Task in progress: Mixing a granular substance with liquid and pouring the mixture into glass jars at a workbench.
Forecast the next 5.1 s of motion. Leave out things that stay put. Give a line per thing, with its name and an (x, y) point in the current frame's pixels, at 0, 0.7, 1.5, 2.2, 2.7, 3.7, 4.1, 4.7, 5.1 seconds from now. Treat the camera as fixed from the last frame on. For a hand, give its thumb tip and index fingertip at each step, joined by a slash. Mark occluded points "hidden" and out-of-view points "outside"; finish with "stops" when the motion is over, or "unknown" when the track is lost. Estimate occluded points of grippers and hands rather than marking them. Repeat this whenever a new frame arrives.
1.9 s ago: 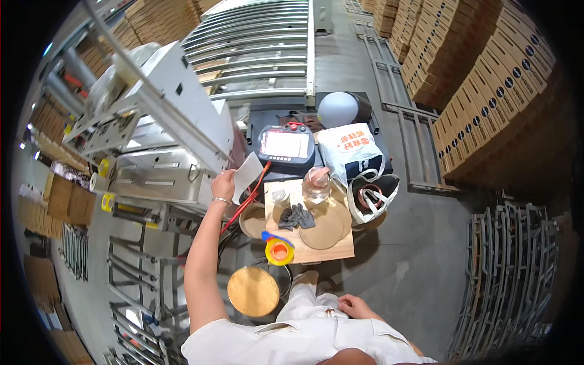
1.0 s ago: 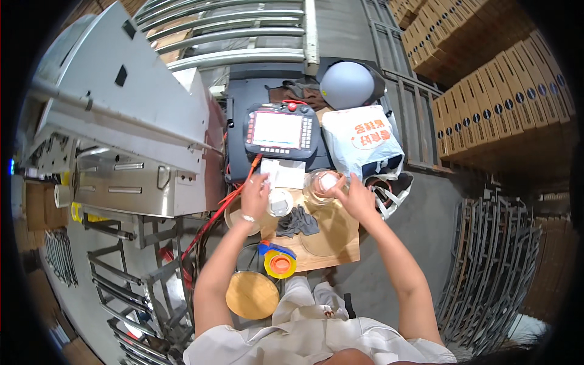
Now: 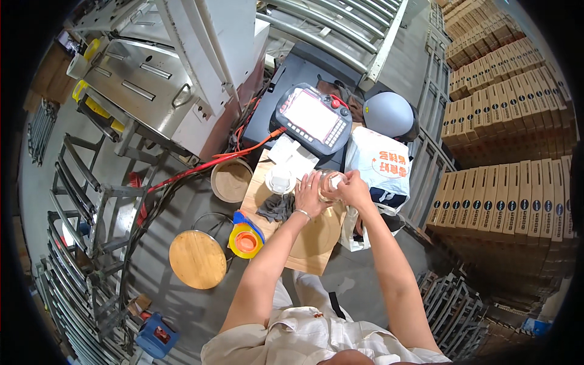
left hand: (331, 205)/(319, 173) (329, 202)/(319, 173) (330, 204)/(319, 173) (332, 204)/(317, 171) (326, 204)/(316, 174) (312, 254)/(297, 234) (300, 274)/(288, 257) (292, 277)/(282, 262) (292, 278)/(283, 264)
right hand: (340, 181)/(349, 173) (329, 202)/(341, 172) (335, 201)/(338, 173) (339, 191)/(324, 173) (342, 197)/(342, 175) (333, 193)/(334, 168) (330, 193)/(337, 166) (328, 190)/(341, 165) (329, 185)/(344, 164)

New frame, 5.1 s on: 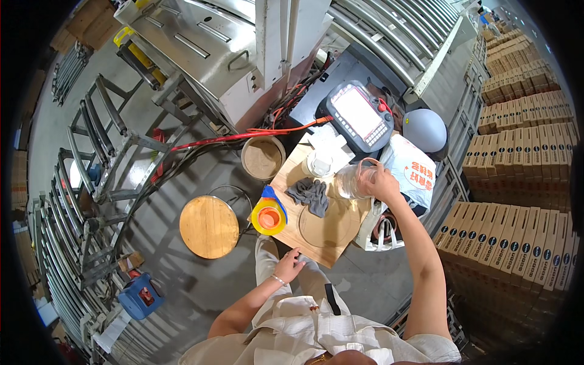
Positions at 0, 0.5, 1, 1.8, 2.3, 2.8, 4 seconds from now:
right hand: (365, 180)/(381, 165) (363, 183)/(375, 166) (363, 188)/(377, 171) (369, 187)/(381, 173) (371, 189)/(377, 167) stops

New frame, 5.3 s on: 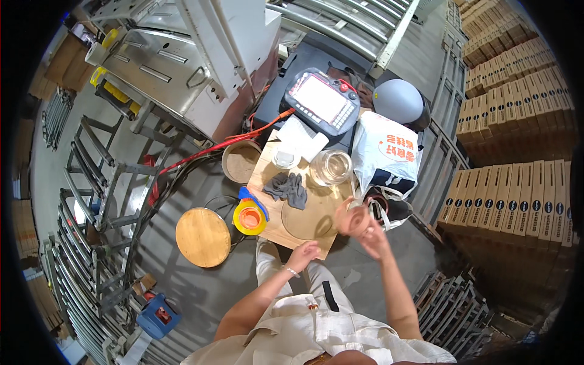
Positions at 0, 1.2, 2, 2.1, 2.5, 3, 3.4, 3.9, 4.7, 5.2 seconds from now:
pink bottle lid with loop handle: (354, 220) (318, 221) (320, 214) stops
round wooden stool: (203, 237) (203, 237) (203, 237) (203, 237) (204, 237) (187, 248) stops
wooden drawer: hidden hidden hidden hidden (293, 231) (285, 227) (272, 237) (262, 247) stops
small jar of dried herbs: hidden hidden hidden hidden hidden hidden (294, 240) (289, 245) (283, 277) (309, 292)
clear round plastic lid: hidden hidden hidden hidden hidden hidden (294, 239) (289, 245) (287, 276) (312, 294)
left hand: (317, 250)/(316, 243) (256, 298)/(257, 293) (269, 300)/(270, 297) (267, 299)/(268, 296) (219, 259)/(225, 255) (184, 276)/(188, 275) (200, 286)/(203, 282) (226, 289)/(227, 286) (285, 286)/(274, 265) (306, 301)/(308, 278)
right hand: (370, 227)/(363, 212) (339, 205)/(329, 210) (352, 225)/(343, 230) (328, 250)/(325, 255) (280, 244)/(284, 232) (278, 237)/(287, 223) (272, 263)/(276, 255) (285, 253)/(293, 243) (282, 283)/(292, 262) (316, 287)/(316, 281)

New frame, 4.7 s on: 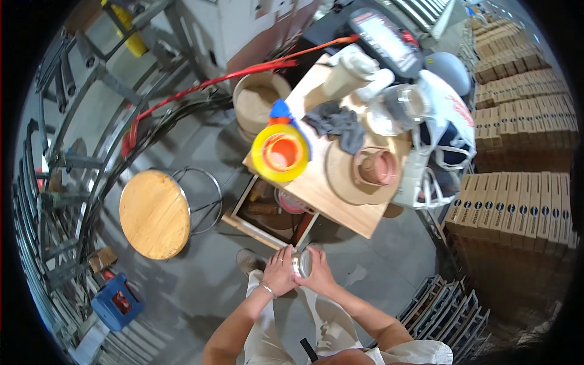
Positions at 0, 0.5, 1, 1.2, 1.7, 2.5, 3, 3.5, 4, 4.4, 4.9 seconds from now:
small jar of dried herbs: (298, 265) (348, 286) (349, 258) (312, 231) (290, 210) (376, 217) (379, 222) (371, 224) (380, 226) (385, 227) (380, 230)
clear round plastic lid: (305, 264) (359, 288) (379, 284) (367, 263) (330, 174) stops
left hand: (300, 279)/(288, 246) (342, 299)/(351, 264) (350, 282)/(346, 241) (326, 256)/(307, 212) (305, 239)/(282, 181) (374, 235)/(376, 192) (379, 240)/(381, 197) (371, 245)/(373, 199) (379, 243)/(383, 200) (384, 247)/(388, 203) (381, 250)/(383, 206)
right hand: (296, 274)/(313, 244) (362, 278)/(364, 269) (388, 276)/(393, 270) (381, 261)/(388, 257) (337, 194)/(338, 187) (388, 221)/(387, 216) (388, 228)/(387, 225) (397, 227)/(398, 223) (393, 220)/(392, 216) (389, 245)/(386, 242) (386, 247)/(379, 245)

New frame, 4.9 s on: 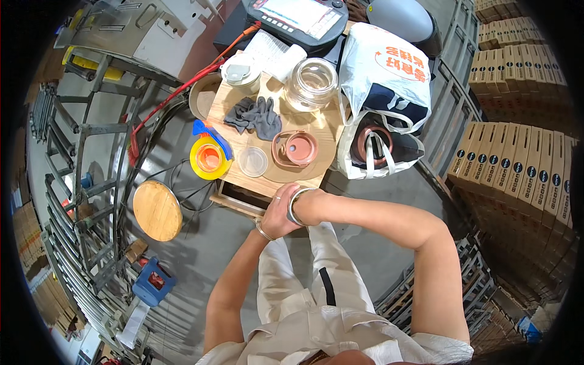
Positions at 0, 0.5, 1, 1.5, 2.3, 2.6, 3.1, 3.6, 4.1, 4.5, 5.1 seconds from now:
small jar of dried herbs: (301, 206) (301, 207) (303, 208) (304, 209) (303, 202) (299, 196) (308, 192) (308, 176) (307, 181) (307, 178) (319, 173)
pinch of dried yellow herbs: hidden hidden hidden hidden hidden hidden (308, 184) (322, 150) (317, 74) stops
right hand: (310, 221)/(306, 218) (310, 222)/(308, 218) (307, 220)/(302, 217) (314, 221)/(305, 220) (311, 215)/(303, 213) (310, 205)/(305, 203) (312, 184)/(310, 184) (331, 145)/(326, 146) (324, 77)/(324, 74) (337, 88)/(333, 81) (336, 178)/(336, 172)

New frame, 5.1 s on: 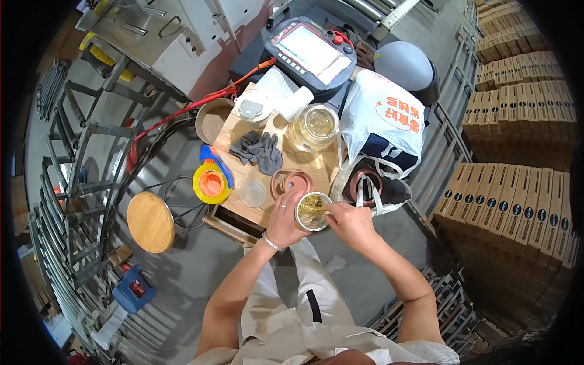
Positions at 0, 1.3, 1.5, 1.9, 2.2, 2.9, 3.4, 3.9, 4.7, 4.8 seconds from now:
small jar of dried herbs: (313, 211) (325, 218) (326, 217) (324, 214) (323, 214) (321, 214) (320, 207) (315, 203) (318, 206) (320, 207)
left hand: (314, 226)/(303, 191) (325, 236)/(316, 200) (325, 236)/(317, 200) (322, 233)/(313, 197) unknown
right hand: (329, 217)/(329, 212) (330, 224)/(331, 223) (332, 223)/(333, 222) (331, 215)/(332, 216) (333, 212)/(336, 212) (336, 219)/(338, 218) (331, 209)/(331, 211) (328, 205)/(332, 203) (311, 215)/(314, 212) (313, 213)/(315, 211)

